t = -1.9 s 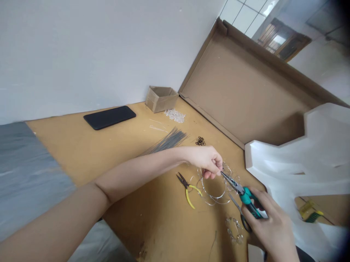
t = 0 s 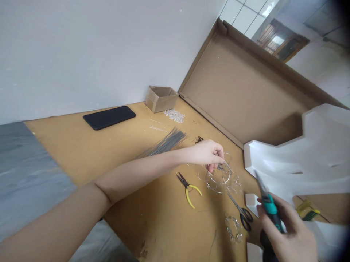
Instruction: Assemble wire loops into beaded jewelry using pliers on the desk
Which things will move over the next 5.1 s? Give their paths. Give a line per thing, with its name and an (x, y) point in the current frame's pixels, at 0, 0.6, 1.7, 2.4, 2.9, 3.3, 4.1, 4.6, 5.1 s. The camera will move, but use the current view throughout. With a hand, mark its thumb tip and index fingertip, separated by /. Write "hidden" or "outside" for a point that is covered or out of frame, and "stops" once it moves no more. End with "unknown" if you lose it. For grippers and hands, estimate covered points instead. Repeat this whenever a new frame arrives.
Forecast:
teal-handled needle-nose pliers: (269, 205) (215, 190) (219, 207) stops
silver wire loop bracelet: (219, 175) (219, 184) (212, 187) (218, 202) (216, 207) (213, 212) (220, 205) (222, 210) (225, 210)
left hand: (223, 162)/(222, 163) (228, 170)/(226, 170) (228, 178)/(224, 179) (227, 191)/(228, 180) (223, 201)/(221, 200) (220, 203)/(222, 203) (232, 193)/(229, 193) (233, 200)/(228, 198) (234, 202)/(235, 204)
right hand: (258, 206)/(262, 196) (213, 194)/(216, 189) (237, 191)/(235, 190) (241, 193)/(240, 195) (229, 194)/(227, 197) (229, 195)/(226, 198) (236, 196)/(234, 194) (235, 197)/(234, 200) (239, 202)/(239, 203)

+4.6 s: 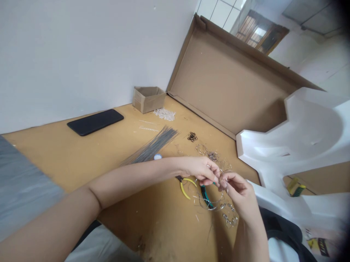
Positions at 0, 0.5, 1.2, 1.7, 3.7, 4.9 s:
teal-handled needle-nose pliers: (203, 189) (203, 189) (203, 189) (203, 189) hidden (215, 167)
silver wire loop bracelet: (211, 194) (213, 193) (210, 199) (215, 195) (202, 136) (203, 146)
left hand: (219, 184)/(216, 182) (220, 184)/(221, 187) (221, 190)/(219, 187) (223, 182)/(219, 179) (203, 127)/(204, 130) (208, 137)/(210, 139)
right hand: (221, 181)/(222, 184) (226, 184)/(225, 186) (227, 194)/(225, 194) (227, 183)/(226, 183) unknown

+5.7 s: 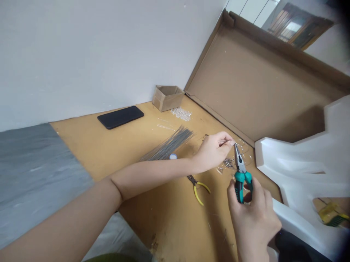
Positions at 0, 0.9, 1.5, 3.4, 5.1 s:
teal-handled needle-nose pliers: (243, 178) (246, 181) (246, 180) (263, 202) (260, 200)
silver wire loop bracelet: (227, 154) (229, 157) (228, 156) (220, 172) (220, 175)
left hand: (235, 142)/(232, 147) (238, 148)/(236, 149) (238, 146)/(235, 151) (230, 160)/(229, 163) (233, 164)/(231, 167)
right hand: (236, 181)/(251, 177) (240, 185)/(256, 179) (243, 185)/(257, 176) (262, 214)/(272, 196) (260, 213)/(271, 195)

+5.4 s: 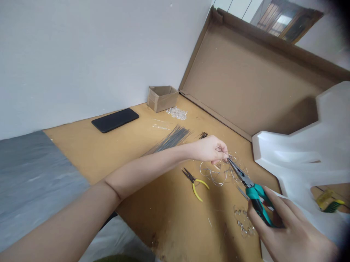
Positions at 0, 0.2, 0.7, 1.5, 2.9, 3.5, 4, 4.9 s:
teal-handled needle-nose pliers: (254, 192) (253, 191) (229, 183) (223, 185) stops
silver wire loop bracelet: (215, 170) (216, 169) (219, 163) (230, 181) (255, 177) (265, 172) (276, 165) (281, 177)
left hand: (227, 158)/(225, 160) (229, 158)/(226, 161) (231, 156)/(231, 154) (243, 161)/(239, 171) (248, 162)/(246, 154) (264, 187)/(265, 153) (263, 178)/(283, 151) (262, 177)/(283, 154)
right hand: (255, 204)/(262, 187) (250, 200)/(260, 187) (229, 186)/(233, 187) (253, 176)/(238, 169) (275, 185)/(264, 176) (267, 179)/(267, 172) (283, 191)/(333, 175) (264, 178)/(313, 167)

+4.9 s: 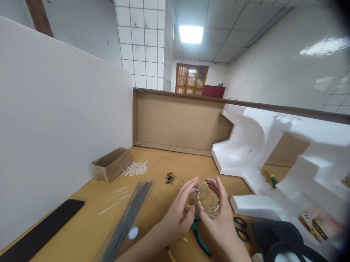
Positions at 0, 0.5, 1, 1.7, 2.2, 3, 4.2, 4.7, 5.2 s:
silver wire loop bracelet: (208, 197) (206, 198) (206, 197) (196, 198) (196, 203) (199, 208) (200, 213) (199, 219) (197, 215)
left hand: (195, 208)/(196, 181) (205, 225)/(198, 184) (192, 201)/(196, 180) (191, 193)/(191, 188) (190, 192)/(190, 186) (188, 187)/(188, 186) (196, 196)/(191, 201) (195, 194)/(192, 200) (195, 195)/(193, 193)
right hand: (203, 204)/(217, 179) (203, 207)/(209, 179) (217, 185)/(200, 185) (205, 190)/(195, 184) (205, 188)/(193, 188) (205, 193)/(198, 188) (204, 193)/(204, 198) (201, 196)/(201, 201) (198, 203)/(196, 196)

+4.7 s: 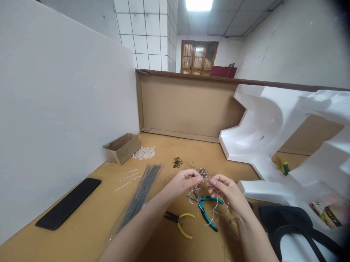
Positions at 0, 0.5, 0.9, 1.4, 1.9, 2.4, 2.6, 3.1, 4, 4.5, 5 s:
silver wire loop bracelet: (208, 201) (206, 198) (211, 194) (210, 197) (216, 210) (213, 205) (213, 204) (214, 204) (215, 196) (216, 193) (216, 196)
left hand: (205, 178)/(201, 183) (205, 179)/(202, 177) (203, 178)/(200, 175) (204, 178)/(201, 175) (206, 188)/(202, 187) (203, 184)/(199, 185) (203, 185)/(199, 185) (202, 184)/(199, 184) (202, 180)/(204, 175) (202, 186)/(203, 167) (200, 186)/(203, 188)
right hand: (211, 180)/(210, 185) (208, 187)/(206, 180) (221, 173)/(212, 176) (203, 190)/(202, 191) (197, 199)/(200, 203) (198, 201)/(201, 202) (199, 198)/(202, 199) (201, 200)/(204, 202) (207, 190)/(211, 195) (209, 186)/(214, 193) (209, 188)/(215, 195)

